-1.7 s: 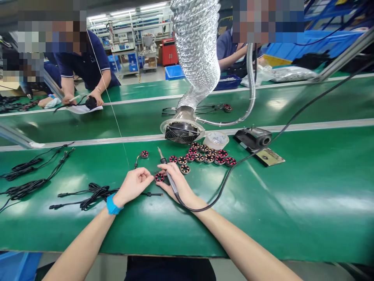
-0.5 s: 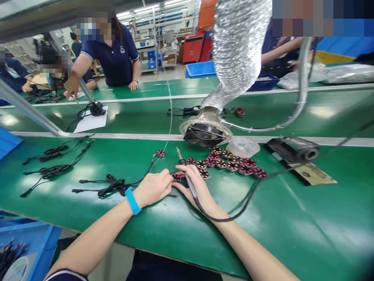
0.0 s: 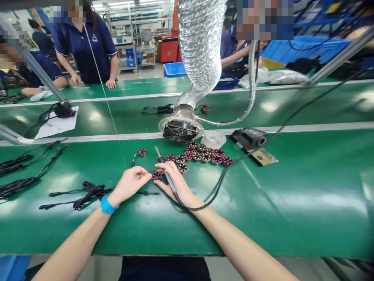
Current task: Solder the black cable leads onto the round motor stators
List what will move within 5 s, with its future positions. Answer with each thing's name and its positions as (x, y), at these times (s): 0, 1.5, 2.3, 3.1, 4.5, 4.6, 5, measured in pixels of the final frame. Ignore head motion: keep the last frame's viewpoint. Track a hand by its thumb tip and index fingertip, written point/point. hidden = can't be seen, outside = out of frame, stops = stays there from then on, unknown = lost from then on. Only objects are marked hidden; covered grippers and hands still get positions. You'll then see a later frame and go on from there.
soldering iron: (168, 177) (166, 173) (169, 174) (166, 175) (181, 179) (180, 179) (184, 178)
left hand: (151, 175)/(149, 178) (152, 177)/(151, 178) (152, 175)/(151, 179) (153, 180)/(152, 185) (151, 170)/(148, 174) stops
right hand: (156, 180)/(155, 166) (155, 176)/(154, 165) (155, 175)/(157, 164) (156, 176)/(154, 168) (168, 173)/(161, 176) (168, 172)/(160, 176) (171, 170)/(164, 173)

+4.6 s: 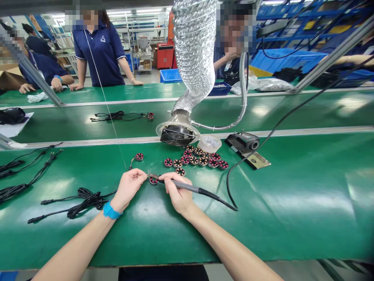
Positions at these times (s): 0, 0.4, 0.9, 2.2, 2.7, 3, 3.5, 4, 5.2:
soldering iron: (179, 184) (182, 183) (182, 183) (158, 181) (176, 177) (182, 183) (180, 183) (183, 181) (177, 177)
right hand: (166, 177)/(159, 181) (170, 175)/(162, 178) (170, 175)/(161, 177) (153, 178)/(146, 171) (165, 171)/(160, 171) (170, 176)/(163, 181) (167, 176)/(161, 182) (171, 174)/(163, 179) (165, 171)/(160, 171)

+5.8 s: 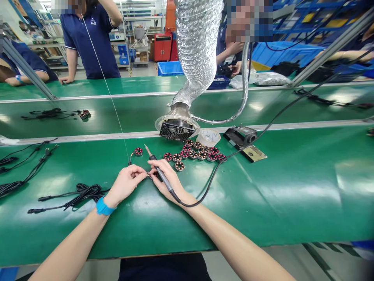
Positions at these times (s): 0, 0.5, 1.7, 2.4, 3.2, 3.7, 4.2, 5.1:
soldering iron: (161, 173) (160, 173) (157, 176) (157, 176) (181, 175) (178, 177) (156, 177) (158, 177)
right hand: (154, 175)/(148, 163) (154, 174)/(148, 164) (153, 177)/(145, 168) (154, 177)/(145, 168) (167, 171)/(162, 176) (165, 170)/(159, 170) (154, 177)/(143, 169) (157, 179)/(147, 169)

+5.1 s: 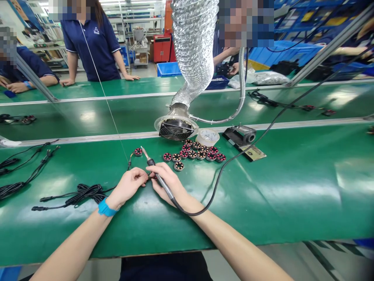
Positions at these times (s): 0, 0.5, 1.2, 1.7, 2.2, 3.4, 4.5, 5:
soldering iron: (158, 176) (160, 175) (162, 172) (162, 171) (185, 180) (180, 177) (163, 171) (163, 171)
left hand: (151, 175)/(147, 181) (150, 174)/(146, 181) (150, 174)/(146, 180) (150, 174)/(147, 180) (150, 173)/(147, 180) (150, 173)/(147, 180) (148, 171)/(145, 179) (147, 172)/(140, 178)
right hand: (156, 179)/(146, 169) (157, 179)/(149, 170) (155, 179)/(153, 164) (153, 177)/(153, 161) (173, 171)/(164, 178) (168, 168)/(161, 171) (154, 178)/(151, 160) (155, 177)/(151, 162)

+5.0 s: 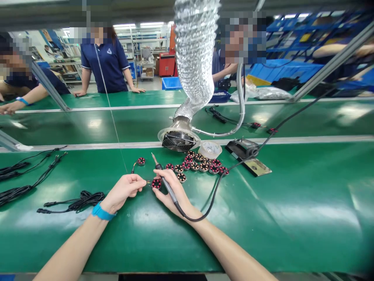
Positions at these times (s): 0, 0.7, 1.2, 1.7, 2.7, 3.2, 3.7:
soldering iron: (165, 181) (164, 183) (157, 189) (166, 184) (179, 186) (178, 181) (182, 175)
round red motor stator: (157, 183) (158, 183) (159, 181) (161, 179) (143, 164) (141, 121) hidden
bundled black cable: (85, 201) (85, 201) (85, 201) (85, 201) (81, 196) (121, 164) (135, 144)
left hand: (149, 182)/(142, 187) (153, 185)/(150, 189) (158, 186)/(149, 194) (156, 179)/(152, 187) (146, 174)/(145, 167) (144, 130)/(141, 125) (150, 119)/(147, 115)
right hand: (157, 187)/(154, 171) (156, 190)/(152, 173) (155, 189)/(146, 180) (162, 184)/(156, 175) (171, 181)/(168, 173) (171, 180)/(168, 172) (179, 175)/(174, 169)

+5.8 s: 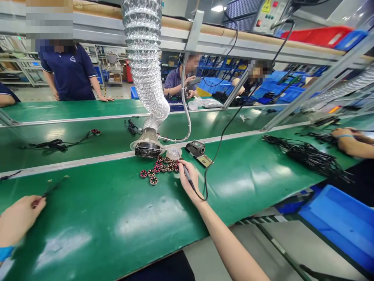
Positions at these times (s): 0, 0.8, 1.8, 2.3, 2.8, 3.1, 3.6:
soldering iron: (186, 173) (166, 196) (137, 184) stops
bundled black cable: (36, 203) (41, 210) stops
round red motor stator: (144, 174) (143, 177) (129, 184) stops
left hand: (54, 195)/(49, 203) (145, 175)/(146, 177) (126, 181)/(124, 186) (127, 184)/(125, 186) (128, 185)/(126, 189) (127, 182)/(124, 187) (131, 182)/(125, 189)
right hand: (181, 165)/(178, 162) (162, 190)/(156, 183) (131, 188)/(127, 176) stops

